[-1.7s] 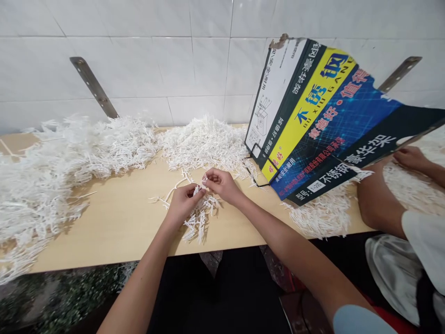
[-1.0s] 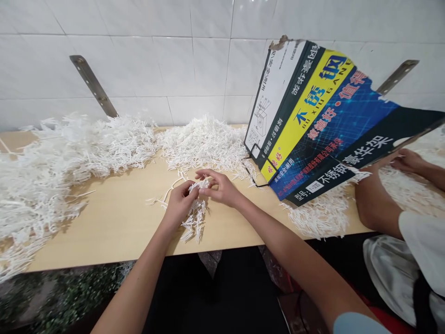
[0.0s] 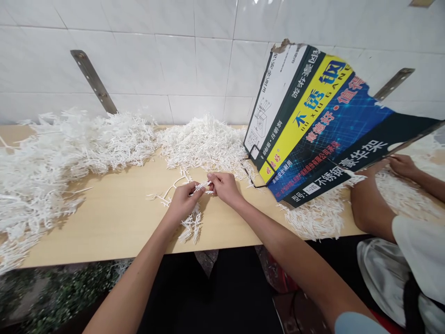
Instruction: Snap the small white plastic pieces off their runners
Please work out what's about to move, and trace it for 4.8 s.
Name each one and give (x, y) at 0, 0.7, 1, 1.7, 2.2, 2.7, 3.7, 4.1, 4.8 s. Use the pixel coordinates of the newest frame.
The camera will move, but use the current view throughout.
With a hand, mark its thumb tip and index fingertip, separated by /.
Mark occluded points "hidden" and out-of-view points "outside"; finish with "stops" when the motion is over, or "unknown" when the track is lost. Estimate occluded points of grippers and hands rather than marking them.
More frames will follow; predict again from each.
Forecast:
left hand: (206, 188)/(202, 196) (204, 189)/(200, 196) (201, 190)/(196, 198) (202, 191)/(197, 199) (203, 189)/(202, 193) (205, 193)/(207, 197) (201, 186)/(199, 194) (194, 181)/(193, 184) (204, 194)/(202, 193)
right hand: (209, 169)/(212, 184) (203, 178)/(209, 188) (209, 171)/(207, 177) (205, 184)/(200, 174) (203, 184)/(202, 186) (200, 186)/(197, 193) (213, 175)/(210, 160) (204, 185)/(199, 184) (213, 176)/(208, 175)

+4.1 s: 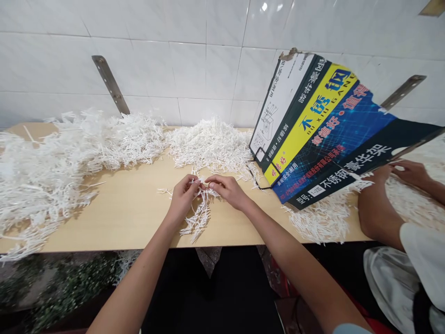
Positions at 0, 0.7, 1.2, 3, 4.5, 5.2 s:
left hand: (201, 179)/(200, 183) (210, 192)/(208, 192) (205, 184)/(202, 184) (209, 185)/(205, 193) (209, 188)/(202, 200) (211, 187)/(207, 200)
right hand: (210, 184)/(206, 183) (219, 175)/(215, 175) (208, 189)/(200, 178) (210, 185)/(207, 190) (210, 183)/(207, 187) (218, 171)/(213, 169)

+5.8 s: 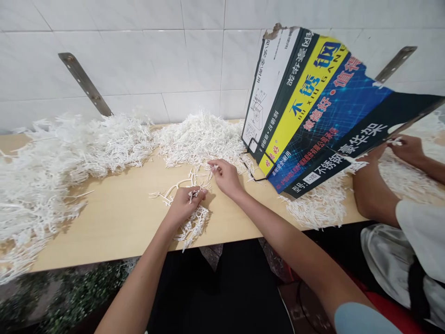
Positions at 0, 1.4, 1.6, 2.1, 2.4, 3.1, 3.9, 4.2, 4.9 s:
white plastic runner with small pieces: (195, 193) (188, 191) (189, 189) (186, 192) (187, 190) (189, 190) (184, 191) (178, 190) (166, 188)
left hand: (206, 190)/(196, 203) (186, 175)/(202, 185) (195, 177)/(204, 187) (187, 177)/(200, 180) (195, 180)/(197, 187) (194, 182)/(194, 193) (192, 182)/(189, 194) (184, 182)/(184, 194) (176, 177)/(177, 189)
right hand: (213, 165)/(208, 164) (197, 186)/(199, 182) (204, 177)/(204, 180) (193, 195)/(192, 189) (200, 180)/(201, 177) (195, 189)/(199, 198) (193, 194)/(209, 202) (191, 192)/(207, 202) (207, 176)/(208, 182)

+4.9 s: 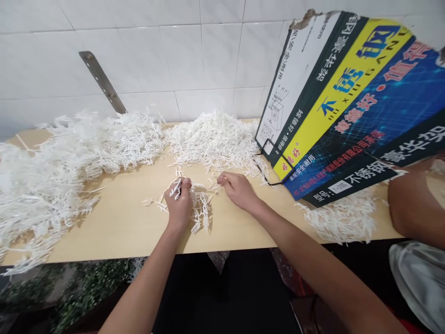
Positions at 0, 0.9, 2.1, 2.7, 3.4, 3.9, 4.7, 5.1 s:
white plastic runner with small pieces: (178, 188) (184, 188) (161, 188) (175, 187) (177, 186) (175, 186) hidden hidden
small cluster of white plastic sprigs: (201, 207) (201, 207) (201, 207) (201, 207) (201, 207) (201, 207) (196, 186) (206, 174)
left hand: (188, 177)/(189, 190) (197, 177)/(197, 191) (176, 177)/(184, 186) (187, 175)/(191, 185) (189, 174)/(191, 184) (186, 175)/(189, 185) (176, 183)/(182, 172) (202, 182)/(203, 176)
right hand: (220, 177)/(220, 184) (215, 182)/(211, 165) (209, 219)/(213, 225) (218, 178)/(218, 177) (195, 299)/(189, 304) (209, 288)/(201, 292) (197, 184)/(193, 179) (204, 173)/(202, 167)

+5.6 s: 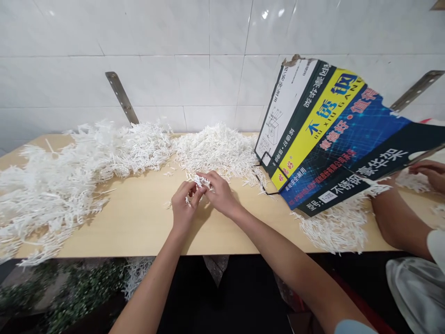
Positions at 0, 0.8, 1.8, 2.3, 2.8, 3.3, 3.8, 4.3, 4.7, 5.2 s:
small cluster of white plastic sprigs: (199, 182) (206, 189) (211, 196) (212, 196) (198, 196) (211, 194) (212, 193) (211, 195) (213, 194) (215, 193)
left hand: (203, 188)/(202, 188) (204, 186)/(203, 198) (211, 193)/(210, 203) (213, 190)/(214, 198) (208, 190)/(206, 201) (215, 191)/(213, 202) (213, 189)/(213, 198) (213, 189)/(216, 194) (213, 190)/(216, 195) (214, 190)/(215, 198)
right hand: (200, 185)/(195, 174) (217, 180)/(208, 178) (228, 169)/(227, 166) (214, 185)/(213, 189) (243, 166)/(237, 176) (216, 178)/(216, 187) (211, 182)/(211, 189) (214, 188)/(211, 190) (216, 185)/(212, 189) (216, 181)/(217, 189)

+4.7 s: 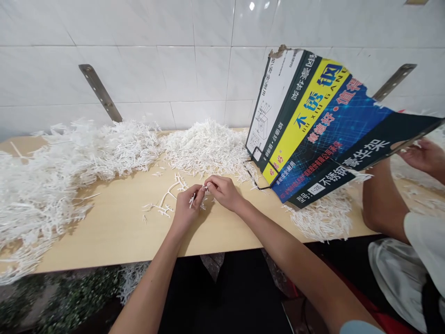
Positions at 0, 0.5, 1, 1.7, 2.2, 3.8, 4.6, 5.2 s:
small cluster of white plastic sprigs: (203, 193) (204, 192) (199, 195) (197, 194) (201, 192) (198, 197) (196, 199) (201, 196)
left hand: (205, 188)/(208, 193) (206, 188)/(207, 196) (202, 186)/(205, 193) (201, 185)/(202, 187) stops
right hand: (207, 183)/(204, 187) (207, 179)/(209, 187) (199, 185)/(204, 187) (208, 176)/(207, 172) (205, 184)/(207, 190) (223, 166)/(219, 165) (224, 164)/(220, 174) (203, 181)/(206, 186)

